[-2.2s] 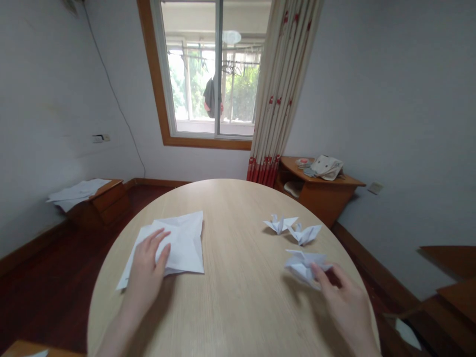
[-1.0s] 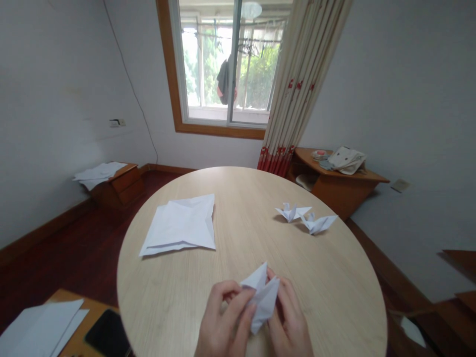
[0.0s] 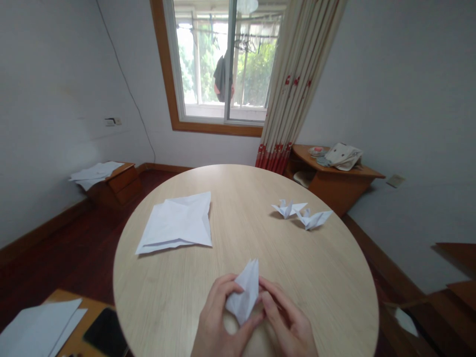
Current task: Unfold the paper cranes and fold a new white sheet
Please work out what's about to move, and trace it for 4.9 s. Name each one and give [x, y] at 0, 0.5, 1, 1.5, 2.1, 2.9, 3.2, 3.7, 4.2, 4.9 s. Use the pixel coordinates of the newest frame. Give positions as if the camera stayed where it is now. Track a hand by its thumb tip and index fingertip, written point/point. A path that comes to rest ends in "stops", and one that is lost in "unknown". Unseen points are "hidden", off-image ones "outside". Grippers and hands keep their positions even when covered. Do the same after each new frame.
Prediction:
white paper crane: [245, 293] [251, 290] [251, 297] [274, 308] [252, 309] [257, 300] [268, 296] [256, 313] [253, 312] [256, 320]
left hand: [250, 313]/[243, 296] [242, 307]/[245, 293] [235, 300]/[244, 278] [234, 334]/[234, 347] [234, 299]/[246, 305] [241, 302]/[251, 301] [256, 306]/[256, 310] [236, 324]/[246, 314] [239, 316]/[250, 317] outside/[254, 333]
right hand: [262, 293]/[253, 281] [250, 310]/[248, 280] [254, 299]/[252, 310] [286, 286]/[275, 288] [267, 291]/[271, 300] [250, 310]/[253, 311] [260, 303]/[256, 284] [263, 326]/[251, 296] unknown

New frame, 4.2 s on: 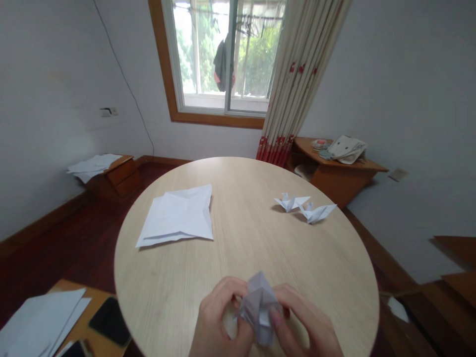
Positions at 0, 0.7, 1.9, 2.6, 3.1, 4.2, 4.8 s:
white paper crane: [257, 306] [261, 316] [245, 291] [241, 288] [244, 292] [254, 319] [257, 304]
left hand: [243, 311]/[254, 312] outside/[258, 328] [227, 286]/[225, 283] [245, 306]/[232, 297] [233, 298]/[223, 275] [238, 296]/[253, 295] [231, 292]/[239, 275]

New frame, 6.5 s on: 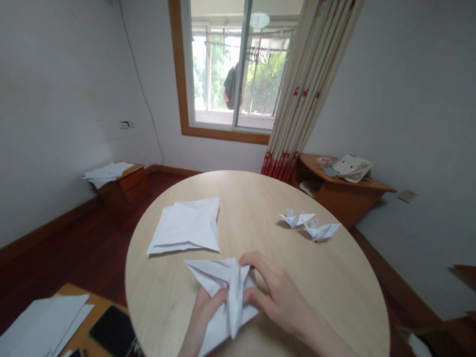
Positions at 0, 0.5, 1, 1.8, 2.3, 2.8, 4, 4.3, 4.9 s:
white paper crane: [229, 296] [233, 295] [236, 294] [246, 291] [238, 294] [224, 270] [188, 220] stops
white paper crane: [320, 232] [320, 232] [320, 232] [320, 232] [320, 232] [320, 232] [314, 243] [288, 306] [281, 333]
right hand: [247, 284]/[242, 272] [248, 266]/[243, 263] [270, 278]/[272, 283] [263, 331]/[242, 327] [261, 349]/[246, 328] [252, 310]/[229, 283] [326, 243]/[324, 251] [308, 291]/[298, 303] [282, 294]/[283, 312]

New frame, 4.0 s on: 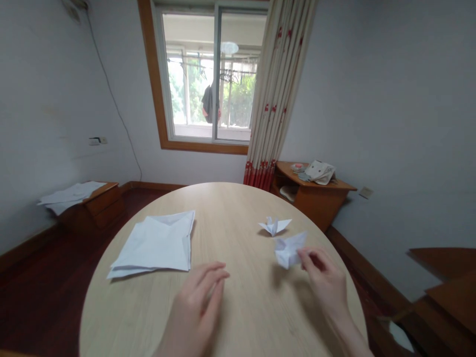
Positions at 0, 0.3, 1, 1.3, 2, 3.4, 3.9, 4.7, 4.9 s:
white paper crane: [289, 250] [266, 326] outside outside outside [238, 313] [239, 317] [233, 324] [233, 334]
left hand: [219, 279]/[230, 276] [247, 331]/[258, 330] outside/[242, 335] [245, 354]/[245, 348] [232, 329]/[227, 343] [235, 341]/[236, 307] [225, 327]/[222, 306] [234, 337]/[231, 330] [225, 344]/[234, 336]
right hand: [298, 249]/[298, 257] [282, 305]/[276, 320] [257, 315]/[261, 334] [255, 316]/[254, 339] [251, 338]/[242, 311] [240, 327]/[226, 304] [248, 321]/[265, 283] [245, 330]/[238, 342] [247, 329]/[241, 326]

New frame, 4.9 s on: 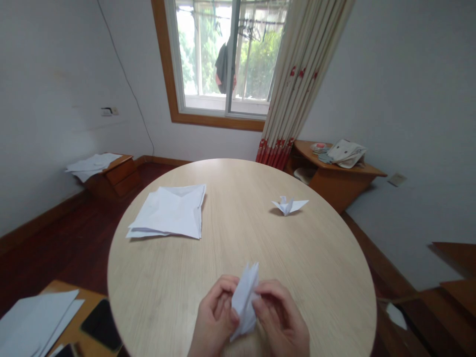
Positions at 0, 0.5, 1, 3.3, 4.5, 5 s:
white paper crane: [245, 300] [238, 298] [223, 300] [241, 290] [252, 290] [249, 287]
left hand: [237, 309]/[244, 302] [223, 282]/[223, 296] [196, 281]/[199, 283] [202, 272]/[214, 290] [239, 293]/[247, 293] [238, 286]/[245, 291]
right hand: [259, 298]/[252, 294] [263, 336]/[258, 329] [244, 306]/[260, 293] [234, 312]/[226, 292] [256, 298]/[248, 274] [252, 295]/[249, 273]

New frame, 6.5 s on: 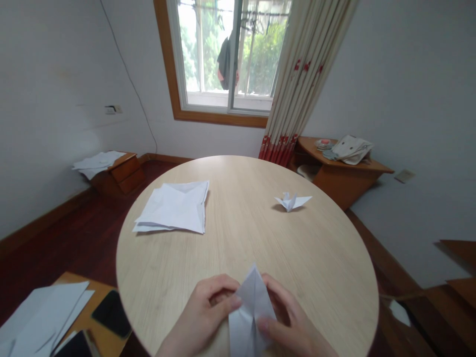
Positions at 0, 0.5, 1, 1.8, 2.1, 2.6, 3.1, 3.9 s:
white paper crane: [251, 313] [253, 302] [248, 297] [249, 302] [247, 311] [237, 272] [229, 279] [258, 292]
left hand: [245, 299]/[243, 298] [251, 314]/[242, 298] [232, 293]/[236, 290] [233, 339]/[246, 326] [227, 330]/[238, 330] [226, 293]/[238, 282] [222, 275]/[210, 266] [227, 292]/[246, 300]
right hand: [258, 321]/[248, 300] [265, 322]/[255, 294] [259, 286]/[255, 268] [263, 274]/[255, 272] [266, 277]/[242, 281] [257, 282]/[257, 252] [273, 277]/[253, 265] [268, 263]/[273, 269]

